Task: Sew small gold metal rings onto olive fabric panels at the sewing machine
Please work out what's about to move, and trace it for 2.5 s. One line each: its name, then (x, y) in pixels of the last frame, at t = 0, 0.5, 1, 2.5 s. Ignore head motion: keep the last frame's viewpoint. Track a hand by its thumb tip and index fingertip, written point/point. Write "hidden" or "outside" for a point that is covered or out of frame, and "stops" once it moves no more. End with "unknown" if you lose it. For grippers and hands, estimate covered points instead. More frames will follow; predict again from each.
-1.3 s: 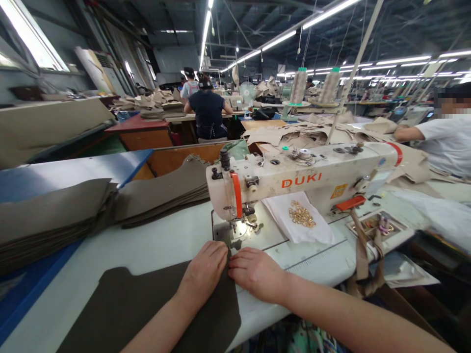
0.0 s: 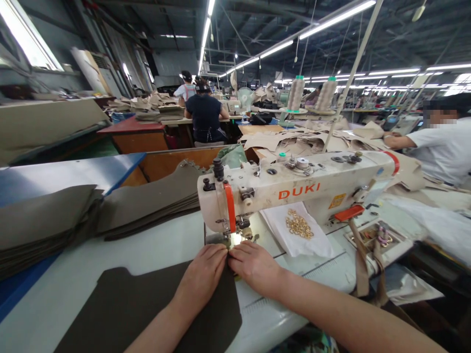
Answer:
dark olive fabric panel: (152, 309) (160, 293) (155, 302) (159, 292)
left hand: (224, 255)/(230, 255) (225, 245)/(230, 247) (226, 245)/(231, 246) (219, 256)/(227, 245)
right hand: (230, 269)/(232, 269) (231, 258)/(232, 258) stops

